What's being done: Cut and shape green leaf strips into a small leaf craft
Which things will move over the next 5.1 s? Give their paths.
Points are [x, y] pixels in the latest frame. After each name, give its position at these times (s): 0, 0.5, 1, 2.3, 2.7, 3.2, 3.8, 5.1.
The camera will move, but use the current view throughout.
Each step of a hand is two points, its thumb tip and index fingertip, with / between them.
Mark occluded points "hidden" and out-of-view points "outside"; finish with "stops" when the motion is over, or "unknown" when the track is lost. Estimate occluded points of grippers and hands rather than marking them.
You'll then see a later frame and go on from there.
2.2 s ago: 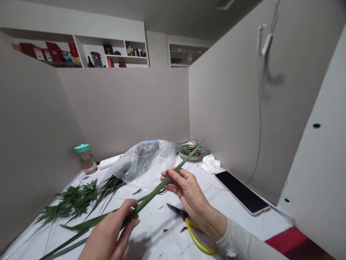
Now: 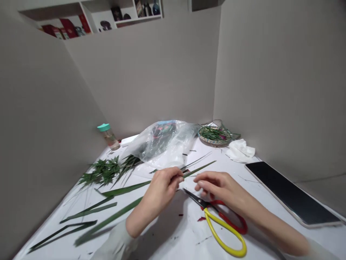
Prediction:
long green leaf strip: [139, 200] [151, 198] [129, 203] [170, 189] [177, 199] [177, 203] [175, 201] [182, 205]
red and yellow handled scissors: [217, 217] [214, 215] [234, 212] [223, 220] [221, 220] [223, 221] [243, 236] [225, 221]
left hand: [187, 177]/[186, 181] [194, 179]/[192, 174] [188, 172]/[187, 170] [192, 177]/[186, 184] [202, 188]/[196, 197] [203, 189]/[200, 198] [200, 187]/[200, 190] [203, 192]/[200, 203]
right hand: [198, 183]/[195, 188] [212, 217]/[211, 208] [218, 209]/[217, 198] [207, 220]/[209, 210] [204, 216]/[207, 211] [206, 214]/[209, 212] [223, 232]/[222, 221] [212, 214]/[225, 233]

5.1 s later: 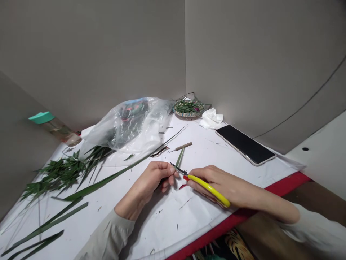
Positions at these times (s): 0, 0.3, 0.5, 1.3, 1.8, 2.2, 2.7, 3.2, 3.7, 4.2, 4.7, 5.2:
long green leaf strip: [161, 183] [127, 210] [85, 242] hidden hidden [161, 157] [167, 158] [150, 157] [157, 160] [154, 157] [148, 156] [148, 153]
red and yellow handled scissors: [200, 184] [202, 186] [204, 179] [202, 172] stops
short pointed leaf tip: [180, 157] [180, 157] [180, 157] [177, 127] [180, 109] hidden hidden hidden hidden hidden hidden hidden
left hand: [179, 165]/[178, 176] [179, 169]/[178, 176] [178, 169]/[177, 175] [178, 167]/[168, 179] [176, 170]/[172, 175] [162, 152]/[160, 151] [166, 156]/[168, 161] [147, 161]/[147, 181] [153, 161]/[157, 177] [137, 167]/[147, 173] [135, 165]/[141, 173] [138, 157]/[137, 170]
right hand: [189, 182]/[201, 194] [191, 184]/[198, 192] [201, 178]/[195, 176] [182, 135]/[182, 130] [177, 117]/[177, 112] [168, 154]/[159, 157] [172, 151]/[170, 156] [183, 131]/[180, 139] [173, 141]/[174, 146] unknown

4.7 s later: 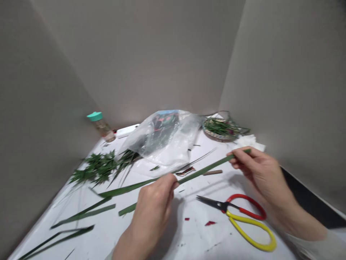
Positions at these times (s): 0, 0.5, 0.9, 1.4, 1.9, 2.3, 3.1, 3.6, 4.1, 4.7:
thin metal needle: hidden [251, 173] [251, 173] [251, 173] [251, 173] [251, 173] [251, 173] [277, 168] [260, 196] [210, 173]
left hand: [169, 185]/[175, 196] [172, 177]/[169, 190] [172, 180]/[169, 191] [180, 180]/[174, 196] [181, 177]/[181, 188] [185, 179]/[184, 187] [185, 179]/[184, 189] [187, 182]/[186, 192] [189, 182]/[187, 196] [185, 181]/[183, 196]
right hand: [234, 149]/[234, 154] [270, 149]/[259, 143] [257, 182]/[258, 183] [248, 180]/[247, 172] [246, 176]/[249, 172] [242, 174]/[243, 168] [256, 183]/[254, 174] [262, 171]/[266, 171] [255, 180]/[247, 187] [206, 173]/[202, 171]

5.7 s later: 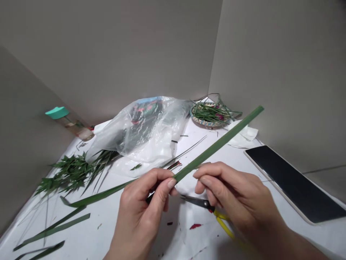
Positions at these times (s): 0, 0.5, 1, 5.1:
long green leaf strip: [177, 178] [182, 180] [182, 182] [161, 213]
thin metal needle: [194, 173] [187, 182] [185, 183] [226, 134]
left hand: [173, 177]/[177, 190] [176, 183]/[179, 192] [177, 184]/[180, 193] [144, 217]/[163, 220]
right hand: [205, 175]/[194, 181] [205, 203]/[191, 190] [206, 207]/[184, 191] [215, 131]/[211, 135]

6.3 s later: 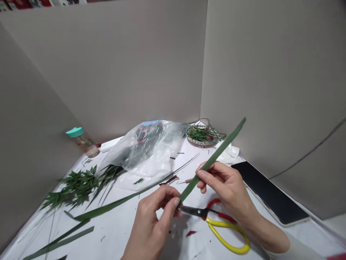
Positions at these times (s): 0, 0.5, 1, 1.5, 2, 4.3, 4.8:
long green leaf strip: [185, 194] [181, 193] [180, 195] [169, 187] [172, 193] [178, 197] [174, 194]
thin metal needle: [198, 177] [196, 171] [192, 172] [185, 185] [178, 202] [178, 187] [184, 177]
left hand: [179, 195]/[181, 205] [173, 198]/[176, 203] [170, 198]/[172, 206] [160, 191]/[160, 198] [165, 197]/[167, 201] unknown
right hand: [196, 170]/[197, 176] [196, 177]/[197, 185] [193, 180]/[194, 183] [192, 194]/[187, 203] [188, 221]/[178, 203] [191, 198]/[179, 189] [195, 184]/[185, 180]

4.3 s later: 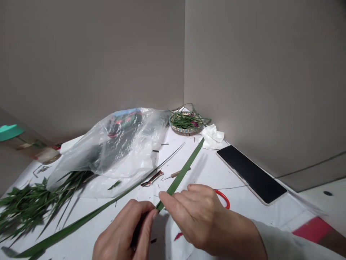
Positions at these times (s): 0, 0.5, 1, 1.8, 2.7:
long green leaf strip: [159, 207] [156, 202] [152, 198] [165, 198] [169, 190]
thin metal needle: [159, 192] [167, 177] [169, 173] [169, 176] [166, 186]
right hand: [176, 204]/[161, 194] [181, 182]/[169, 179] [183, 179]/[170, 177] [183, 181]/[175, 186] [174, 196]/[167, 193]

